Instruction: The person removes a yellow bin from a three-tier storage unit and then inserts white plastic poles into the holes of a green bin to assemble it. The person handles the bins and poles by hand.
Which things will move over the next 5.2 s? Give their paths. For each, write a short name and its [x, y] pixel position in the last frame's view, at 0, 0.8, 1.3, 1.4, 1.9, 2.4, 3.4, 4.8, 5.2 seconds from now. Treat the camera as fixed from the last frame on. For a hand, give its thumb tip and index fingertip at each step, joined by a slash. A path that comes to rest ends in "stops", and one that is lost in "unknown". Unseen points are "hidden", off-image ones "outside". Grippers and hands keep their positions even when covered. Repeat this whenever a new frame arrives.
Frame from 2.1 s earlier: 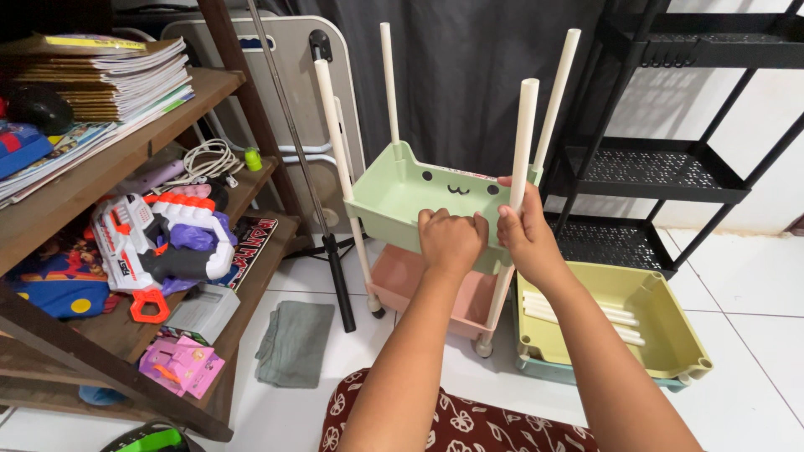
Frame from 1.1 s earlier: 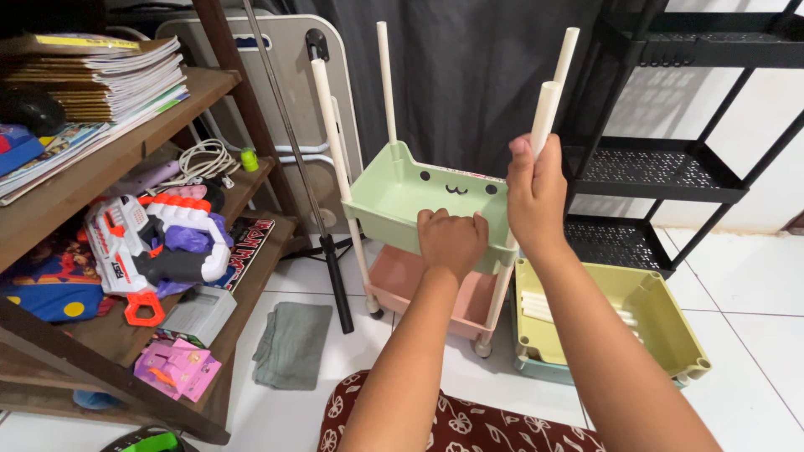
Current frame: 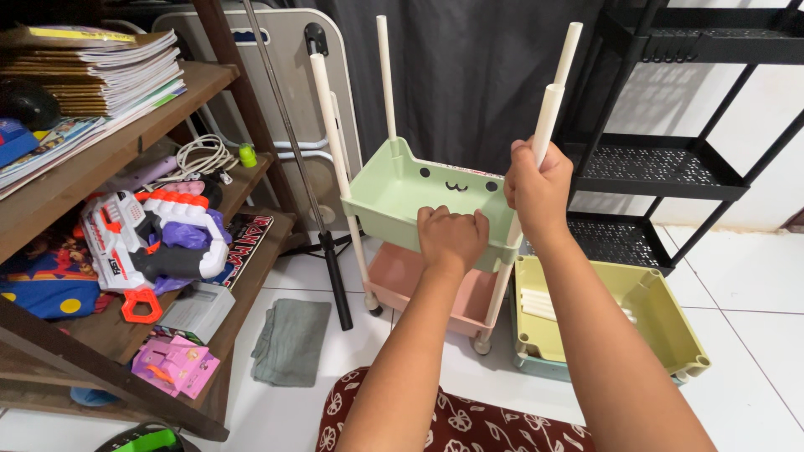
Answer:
left hand: [479, 212]/[464, 244] [478, 210]/[464, 241] [477, 209]/[466, 233] [477, 209]/[467, 231] [478, 209]/[465, 232] [476, 210]/[465, 234] [525, 174]/[516, 152] [560, 150]/[543, 171] [561, 151]/[542, 173]
right hand: [518, 144]/[522, 164] [519, 147]/[527, 168] [513, 213]/[507, 182] [514, 218]/[507, 196] [509, 219]/[511, 203] [506, 218]/[515, 202] [510, 221]/[514, 203] [495, 248]/[497, 236] [495, 247]/[495, 236]

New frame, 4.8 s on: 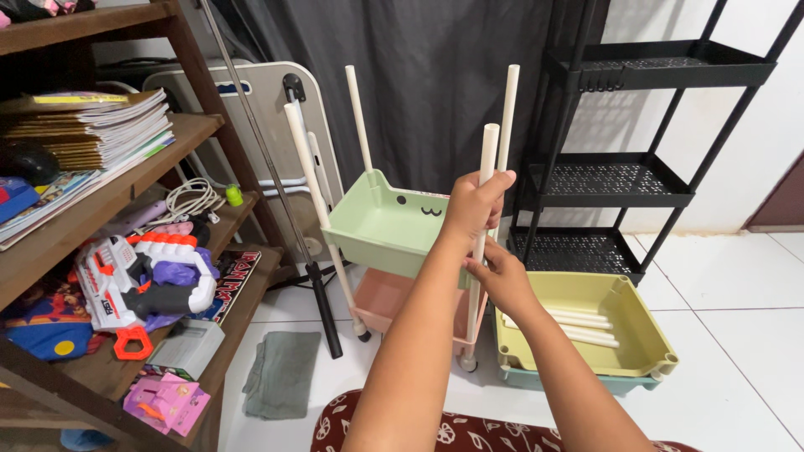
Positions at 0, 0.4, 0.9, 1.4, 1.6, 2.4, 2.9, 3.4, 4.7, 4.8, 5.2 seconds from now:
left hand: [509, 172]/[497, 191] [510, 172]/[496, 192] [506, 170]/[500, 190] [505, 170]/[496, 196] [506, 170]/[496, 195] [501, 187]/[500, 180] [493, 224]/[497, 207] [489, 224]/[486, 219] [486, 232]/[485, 218] stops

